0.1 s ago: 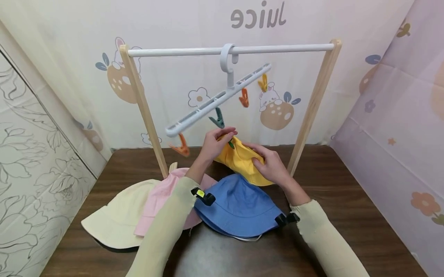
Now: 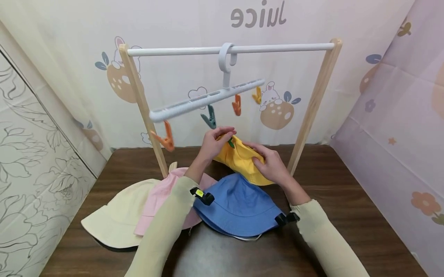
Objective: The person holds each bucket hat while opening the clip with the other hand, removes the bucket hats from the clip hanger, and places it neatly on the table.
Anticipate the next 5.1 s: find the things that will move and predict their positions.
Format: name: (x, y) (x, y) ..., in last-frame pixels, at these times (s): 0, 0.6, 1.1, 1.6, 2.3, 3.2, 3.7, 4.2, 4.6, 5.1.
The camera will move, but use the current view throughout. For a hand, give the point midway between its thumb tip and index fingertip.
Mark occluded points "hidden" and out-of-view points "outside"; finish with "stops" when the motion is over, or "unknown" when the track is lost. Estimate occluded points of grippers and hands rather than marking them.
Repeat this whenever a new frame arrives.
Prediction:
yellow bucket hat: (243, 161) (244, 158) (244, 157) (246, 156) (248, 157) (252, 157) (256, 158) (260, 158) (264, 161) (269, 162)
left hand: (240, 131) (234, 131) (229, 133) (223, 137) (216, 142) (213, 146) (212, 147) (210, 151) (208, 153) (205, 158)
right hand: (256, 151) (259, 148) (262, 146) (266, 146) (270, 148) (277, 149) (283, 151) (290, 153) (296, 153) (302, 155)

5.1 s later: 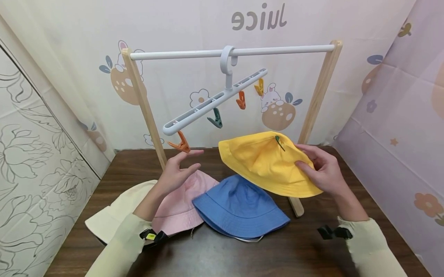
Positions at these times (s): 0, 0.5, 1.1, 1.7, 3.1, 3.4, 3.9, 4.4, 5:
yellow bucket hat: (271, 163) (274, 169) (279, 172) (285, 181) (291, 196) stops
left hand: (207, 159) (203, 165) (198, 168) (193, 174) (178, 178) (175, 178) (170, 176) (167, 176) (161, 175)
right hand: (304, 156) (307, 159) (311, 162) (315, 169) (320, 180) (319, 181) (317, 179) (315, 178) (314, 181)

